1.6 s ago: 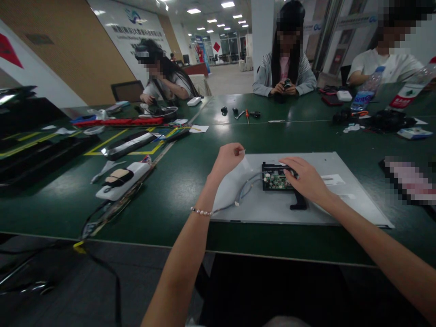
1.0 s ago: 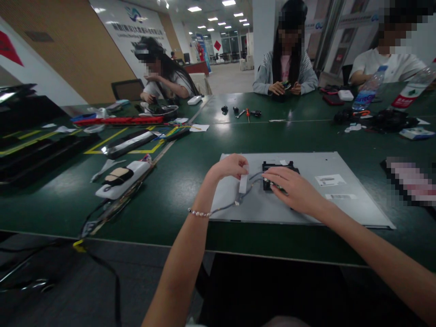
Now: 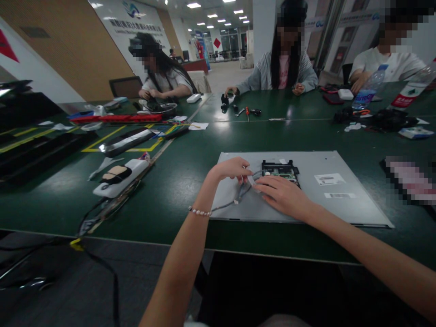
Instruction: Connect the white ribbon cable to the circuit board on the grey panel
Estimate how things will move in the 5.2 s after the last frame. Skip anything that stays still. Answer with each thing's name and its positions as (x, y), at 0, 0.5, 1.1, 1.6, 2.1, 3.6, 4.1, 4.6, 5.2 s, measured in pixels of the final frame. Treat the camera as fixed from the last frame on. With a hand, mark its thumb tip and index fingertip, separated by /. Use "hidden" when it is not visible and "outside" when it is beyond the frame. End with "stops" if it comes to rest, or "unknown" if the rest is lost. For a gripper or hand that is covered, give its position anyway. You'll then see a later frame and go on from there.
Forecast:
grey display panel: (302, 188) (302, 188) (302, 188) (302, 188) (302, 188) (266, 183) (229, 173) (220, 169) (221, 168)
circuit board in black bracket: (280, 176) (280, 176) (280, 176) (280, 176) (280, 176) (260, 178) (217, 166) (217, 166) (219, 160)
long white tape strip: (251, 182) (249, 186) (248, 187) (251, 190) (251, 191) (187, 174) stops
left hand: (253, 177)/(246, 177) (245, 178)/(240, 176) (237, 183)/(236, 181) (249, 186)/(249, 184) (249, 191)/(245, 184) (285, 176)/(287, 168) (297, 184)/(293, 177) (280, 170)/(277, 167) (229, 170)/(224, 158)
right hand: (265, 195)/(252, 191) (262, 200)/(254, 200) (263, 201)/(255, 200) (262, 201)/(255, 200) (261, 211)/(252, 205) (308, 201)/(299, 182) (265, 189)/(259, 182) unknown

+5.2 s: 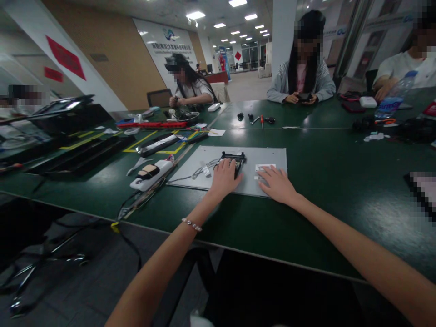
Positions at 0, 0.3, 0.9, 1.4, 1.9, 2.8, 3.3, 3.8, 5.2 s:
grey display panel: (234, 171) (232, 170) (231, 168) (231, 168) (231, 168) (231, 168) (231, 169) (248, 178) (287, 187)
circuit board in black bracket: (231, 163) (226, 154) (226, 145) stops
long white tape strip: (206, 170) (206, 170) (208, 161) (208, 137) (221, 136) (221, 136) (221, 140) stops
left hand: (241, 173)/(237, 161) (237, 159)/(231, 154) (209, 165)/(204, 163) (201, 136)/(199, 139) (217, 144)/(218, 144) (225, 146)/(229, 137) (214, 141)/(215, 139) unknown

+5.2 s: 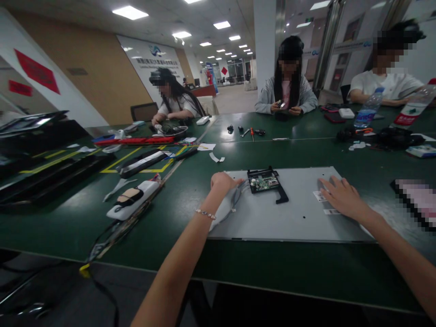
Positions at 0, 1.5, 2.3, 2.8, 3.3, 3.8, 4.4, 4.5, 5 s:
grey display panel: (286, 203) (293, 203) (298, 207) stops
circuit board in black bracket: (264, 181) (279, 188) (285, 193) (289, 196) stops
short white tape strip: (222, 160) (222, 160) (222, 160) (222, 160) (222, 160) (222, 160) (221, 156) (221, 155) (234, 161)
left hand: (244, 180)/(228, 183) (272, 203)/(270, 173) unknown
right hand: (322, 191)/(321, 181) (324, 190)/(322, 180) (315, 197)/(308, 184) (314, 192)/(306, 182) (301, 211)/(294, 184) (301, 210)/(295, 183) (298, 207)/(293, 183) unknown

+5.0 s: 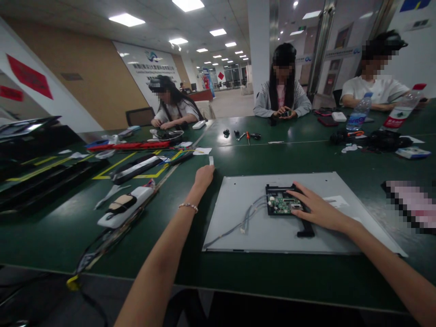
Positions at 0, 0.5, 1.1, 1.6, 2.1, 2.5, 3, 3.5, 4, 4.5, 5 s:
short white tape strip: (230, 166) (248, 175) hidden hidden hidden hidden (270, 188) (275, 186) (293, 185) (288, 187) (287, 185)
left hand: (211, 170)/(213, 171) (242, 177)/(244, 179) (267, 190)/(268, 189) (266, 192)/(267, 191) (266, 195)/(268, 195) (267, 198)/(269, 201) (271, 199)/(274, 198) (272, 196)/(275, 195) (269, 196)/(270, 197) (269, 195)/(270, 196) (216, 173)/(219, 169)
right hand: (294, 212)/(287, 192) (295, 212)/(290, 186) (296, 213)/(290, 186) (295, 211)/(287, 187) (292, 211)/(280, 191) (276, 200)/(269, 198) (280, 199)/(275, 193) (287, 193)/(282, 193) (294, 187)/(290, 187) (291, 188)/(286, 189) (292, 188)/(288, 182)

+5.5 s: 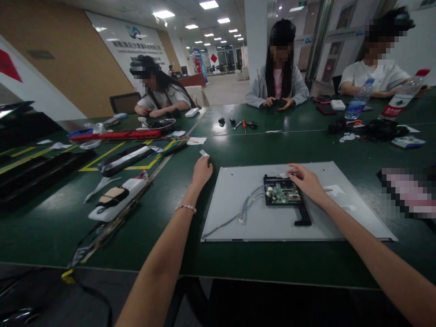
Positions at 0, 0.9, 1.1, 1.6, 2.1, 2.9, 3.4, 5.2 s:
long white tape strip: (204, 153) (260, 191) (266, 192) (267, 193) (260, 190) (255, 203) (255, 204) (192, 186)
left hand: (210, 164)/(212, 159) (258, 189)/(264, 192) (264, 193)/(271, 192) (267, 196)/(272, 195) (253, 176)/(256, 176) (256, 198)/(251, 196) (256, 201)/(253, 197) (242, 179)/(243, 180)
right hand: (290, 176)/(288, 166) (287, 183)/(279, 172) (276, 195)/(267, 182) (274, 196)/(266, 182) (270, 199)/(263, 199) (261, 209)/(257, 212) (261, 214)/(257, 215) unknown

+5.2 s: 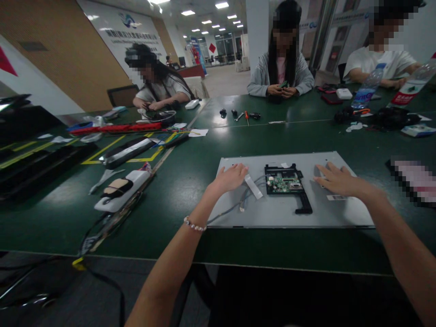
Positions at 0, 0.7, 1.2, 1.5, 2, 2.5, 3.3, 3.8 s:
grey display panel: (290, 189) (263, 183) (233, 175) (227, 175) stops
circuit board in black bracket: (283, 181) (283, 181) (229, 170) (224, 168) (222, 161) (215, 158) stops
long white tape strip: (253, 187) (253, 187) (253, 187) (253, 187) (253, 187) hidden hidden (180, 172)
left hand: (246, 169)/(246, 170) (228, 160)/(227, 157) (247, 163)/(241, 152) (240, 165)/(232, 153) (231, 165)/(220, 159) (216, 159)/(209, 152) (194, 152)/(193, 155) (188, 175)/(188, 166)

